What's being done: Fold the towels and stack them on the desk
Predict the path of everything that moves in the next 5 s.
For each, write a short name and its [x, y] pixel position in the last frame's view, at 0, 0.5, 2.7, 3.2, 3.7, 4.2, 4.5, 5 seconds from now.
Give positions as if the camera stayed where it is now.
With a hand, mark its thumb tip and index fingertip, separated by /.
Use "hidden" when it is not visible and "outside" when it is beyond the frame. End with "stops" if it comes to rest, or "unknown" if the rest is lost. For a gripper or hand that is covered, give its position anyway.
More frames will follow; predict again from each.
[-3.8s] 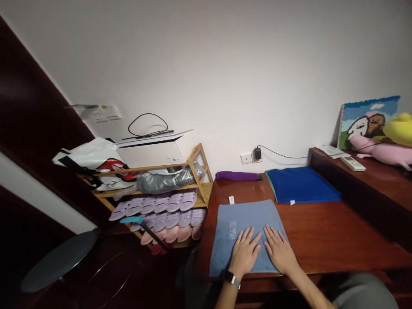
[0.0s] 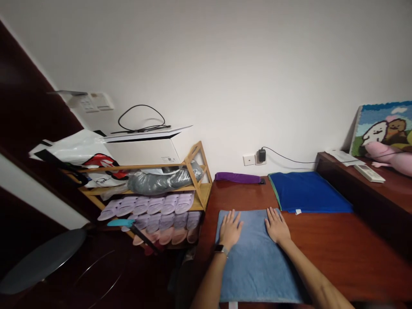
light blue towel: [256, 251] [256, 251] hidden [286, 266] [311, 182] [300, 182] [301, 188] [304, 191]
left hand: [242, 223]/[240, 213] [259, 230]/[258, 217] unknown

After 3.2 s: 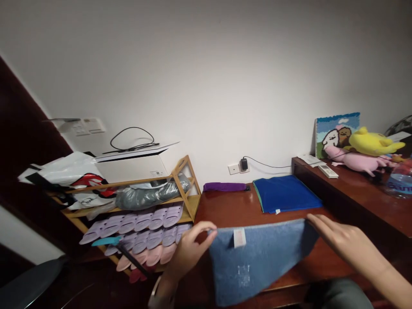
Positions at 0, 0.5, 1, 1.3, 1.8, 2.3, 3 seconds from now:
light blue towel: [259, 255] [282, 180] [280, 182] [282, 188] stops
purple towel: [225, 186] [225, 186] [225, 186] [225, 186] [225, 186] [226, 188] [228, 238]
left hand: [214, 231]/[216, 230] [249, 165]/[249, 167] [264, 193]/[266, 196] [267, 208]/[269, 209] [217, 226]/[219, 218] [214, 228]/[218, 219] [223, 234]/[226, 237]

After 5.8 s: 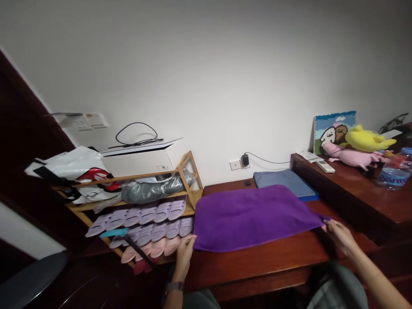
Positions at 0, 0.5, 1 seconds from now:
purple towel: [250, 218] [252, 229] [254, 230]
left hand: [194, 236]/[195, 238] [199, 261]/[200, 259] [193, 262]/[190, 260]
right hand: [321, 218]/[327, 219] [333, 237]/[334, 232] [345, 242]/[339, 241]

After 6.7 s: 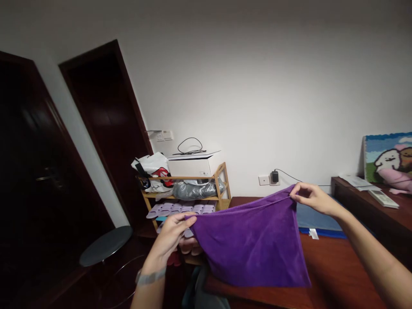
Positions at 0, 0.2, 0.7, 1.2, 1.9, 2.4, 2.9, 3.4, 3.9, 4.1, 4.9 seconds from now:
purple towel: [252, 244] [245, 243] [249, 223] [251, 211] [258, 198] [257, 209] [256, 227] [255, 241] [259, 251] [254, 249] [263, 253]
left hand: [198, 218]/[196, 216] [198, 207]/[196, 206] [197, 193]/[196, 189] [203, 186]/[198, 181] [202, 190]/[195, 192] [218, 195]/[215, 196] [244, 216]/[245, 213] [237, 279]/[239, 261] [249, 255]/[252, 242] [256, 272]/[253, 253] [248, 258]/[248, 245]
right hand: [290, 196]/[292, 198] [295, 198]/[300, 201] [310, 187]/[314, 192] [314, 182]/[319, 188] [340, 201]/[350, 205] [317, 203]/[322, 206] [280, 227]/[279, 224] [285, 264]/[281, 251] [276, 257]/[282, 246] [278, 247]/[276, 235] [279, 235]/[280, 228]

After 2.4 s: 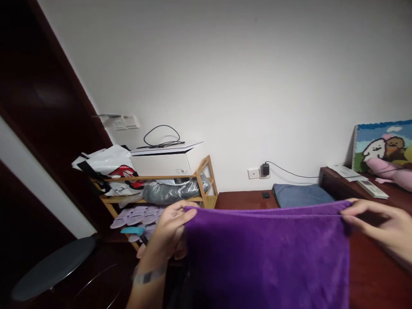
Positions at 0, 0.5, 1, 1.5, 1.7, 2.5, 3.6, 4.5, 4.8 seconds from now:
purple towel: [267, 262] [250, 239] [248, 254] [253, 264] [247, 263] [257, 266] [254, 259] stops
left hand: [197, 210]/[194, 209] [233, 221]/[234, 216] [227, 298]/[229, 275] [240, 265]/[242, 249] [248, 285]/[244, 262] [239, 268]/[239, 252] [233, 229]/[230, 220] [246, 227]/[243, 218] [233, 225]/[230, 216]
right hand: [332, 215]/[334, 216] [274, 230]/[273, 225] [281, 271]/[275, 254] [270, 263]/[275, 248] [271, 250]/[269, 236] [272, 236]/[272, 227] [271, 230]/[274, 220] [269, 228]/[273, 219] [269, 226]/[273, 217]

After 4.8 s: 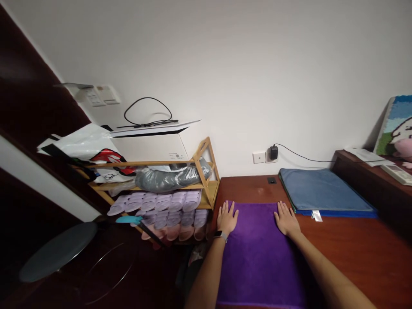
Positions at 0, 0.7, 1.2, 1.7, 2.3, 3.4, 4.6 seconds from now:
left hand: [236, 210]/[233, 202] [261, 213]/[257, 203] [239, 211]/[234, 202] [256, 210]/[253, 200] [235, 212]/[230, 203] [236, 234]/[233, 221] [238, 248]/[233, 232]
right hand: [275, 212]/[278, 203] [274, 213]/[277, 203] [275, 211]/[277, 202] [275, 211]/[277, 201] [276, 211]/[278, 201] [281, 226]/[282, 214] [283, 241]/[284, 227]

